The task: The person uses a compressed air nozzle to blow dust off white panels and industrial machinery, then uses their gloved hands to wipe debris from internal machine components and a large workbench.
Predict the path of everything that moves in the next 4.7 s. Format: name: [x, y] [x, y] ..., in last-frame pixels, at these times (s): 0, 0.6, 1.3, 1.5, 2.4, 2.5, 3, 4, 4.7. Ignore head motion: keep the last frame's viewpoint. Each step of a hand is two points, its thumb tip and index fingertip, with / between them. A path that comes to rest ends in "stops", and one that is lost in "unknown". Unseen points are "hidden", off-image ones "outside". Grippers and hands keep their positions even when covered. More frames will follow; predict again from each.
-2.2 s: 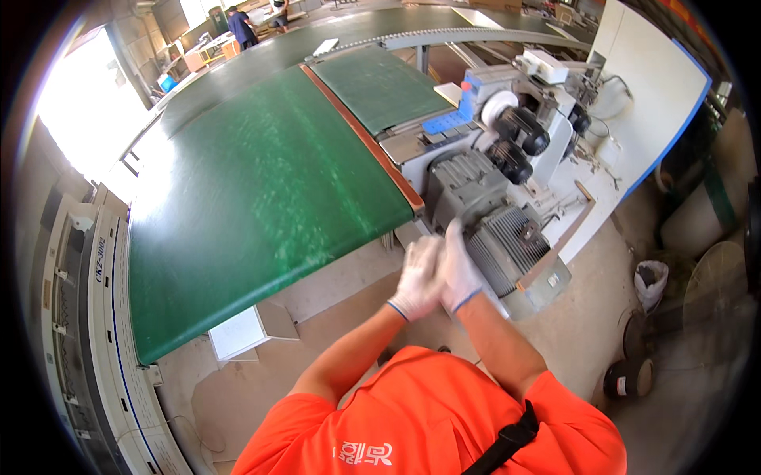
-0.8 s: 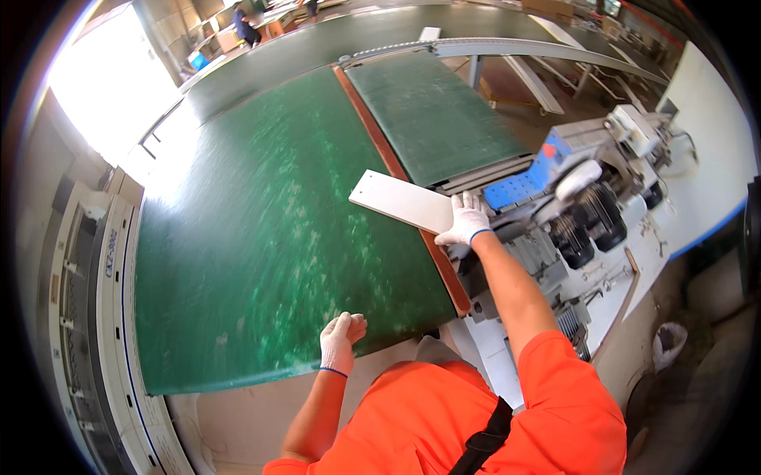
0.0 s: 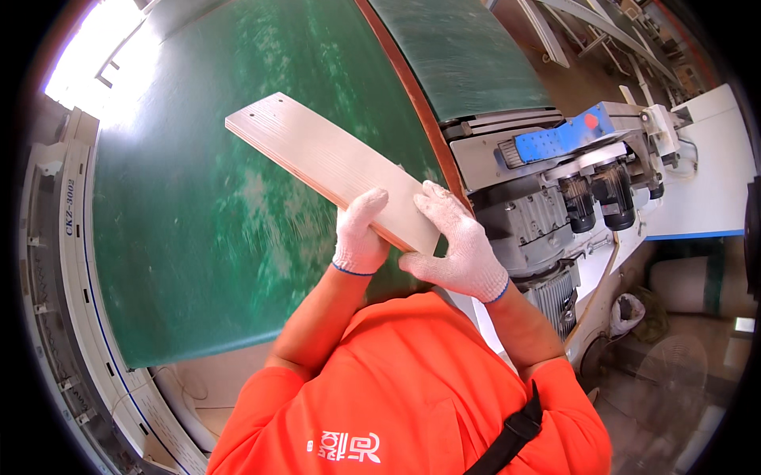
white rectangular panel: [333, 170] [427, 184] [412, 201] [386, 141] outside stops
white rectangular panel: hidden hidden [622, 84] [622, 84] [622, 84] [622, 84] [622, 84] [498, 137] outside
left hand: [372, 193]/[387, 163] [368, 170]/[415, 183] [385, 117]/[387, 125] [347, 111]/[344, 101] [432, 312]/[449, 288] [434, 312]/[451, 285] [436, 284]/[447, 244] [419, 249]/[422, 253] [452, 255]/[454, 250]
right hand: [408, 264]/[425, 199] [454, 203]/[460, 181] [479, 128]/[452, 132] [479, 143]/[456, 143] [507, 225]/[381, 196] [511, 225]/[382, 192] [506, 202]/[406, 162] [497, 187]/[495, 190] [468, 285]/[463, 294]

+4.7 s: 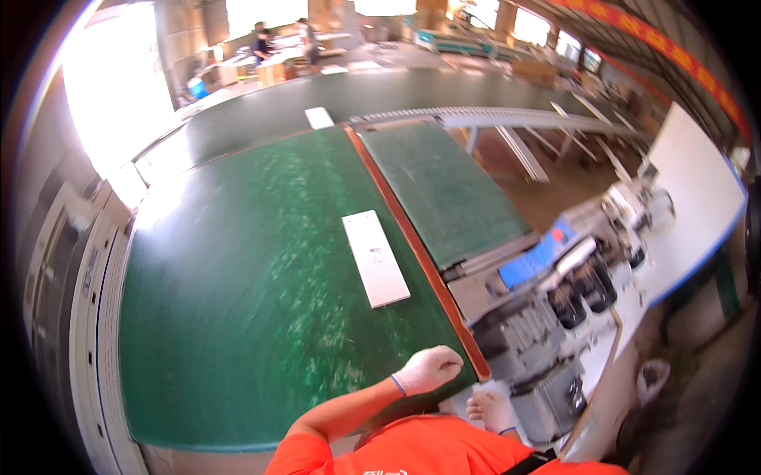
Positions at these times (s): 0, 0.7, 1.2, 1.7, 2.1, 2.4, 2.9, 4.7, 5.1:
left hand: [457, 369]/[458, 365] [437, 363]/[426, 342] [413, 351]/[400, 335] [399, 348]/[391, 334] [366, 322]/[362, 311] [360, 318]/[355, 305] [351, 312]/[345, 300] stops
right hand: [477, 395]/[474, 402] [447, 368]/[456, 339] [450, 358]/[466, 332] [458, 348]/[473, 333] [460, 340]/[470, 348] [463, 341]/[472, 350] [460, 341]/[479, 337] [458, 341]/[471, 351] [458, 342]/[471, 350]

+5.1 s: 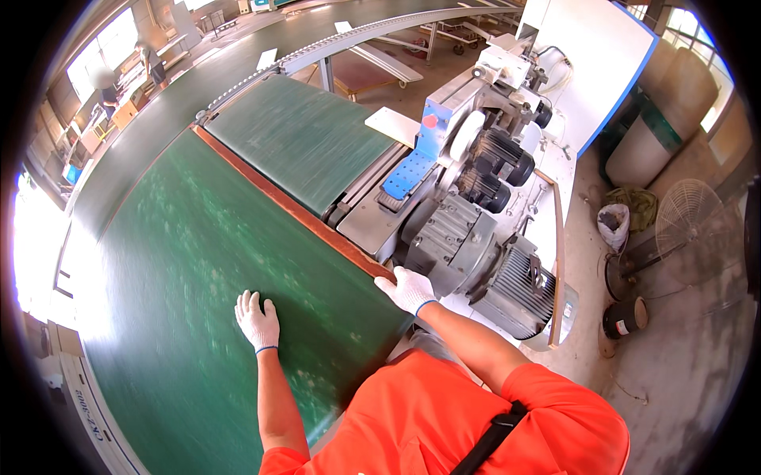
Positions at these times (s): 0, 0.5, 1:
white rectangular panel: [396, 127] [396, 127] [349, 198]
left hand: [266, 302]/[255, 295] [270, 307]/[259, 300] [290, 306]/[281, 301]
right hand: [378, 280]/[399, 280] [410, 224]/[412, 233] [398, 222]/[399, 223]

